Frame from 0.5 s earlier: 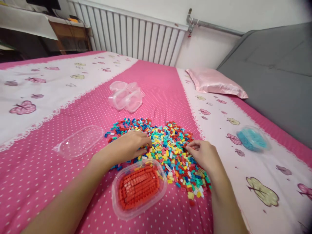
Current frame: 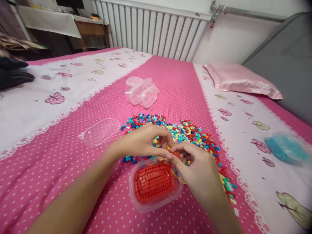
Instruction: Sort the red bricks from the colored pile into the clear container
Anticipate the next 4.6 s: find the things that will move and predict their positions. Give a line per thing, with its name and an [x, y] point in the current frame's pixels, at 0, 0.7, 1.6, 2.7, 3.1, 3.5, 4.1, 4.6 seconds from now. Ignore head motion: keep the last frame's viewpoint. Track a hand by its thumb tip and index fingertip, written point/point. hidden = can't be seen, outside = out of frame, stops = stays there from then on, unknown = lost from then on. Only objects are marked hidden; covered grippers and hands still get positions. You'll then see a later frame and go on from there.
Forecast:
small red brick: [176, 155] [159, 161] hidden hidden hidden hidden hidden hidden
left hand: [176, 159]/[170, 152] [164, 171]/[159, 164] [154, 143]/[160, 132] [155, 143]/[158, 133] stops
right hand: [170, 152]/[169, 155] [161, 158]/[152, 160] [155, 185]/[142, 188] [149, 188]/[142, 191] [150, 186]/[142, 190] [152, 185]/[143, 189] [156, 171]/[140, 175] [154, 183]/[147, 190]

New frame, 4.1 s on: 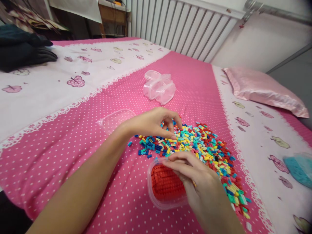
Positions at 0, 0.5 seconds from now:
right hand: [177, 168]/[160, 169] [169, 179]/[163, 184]

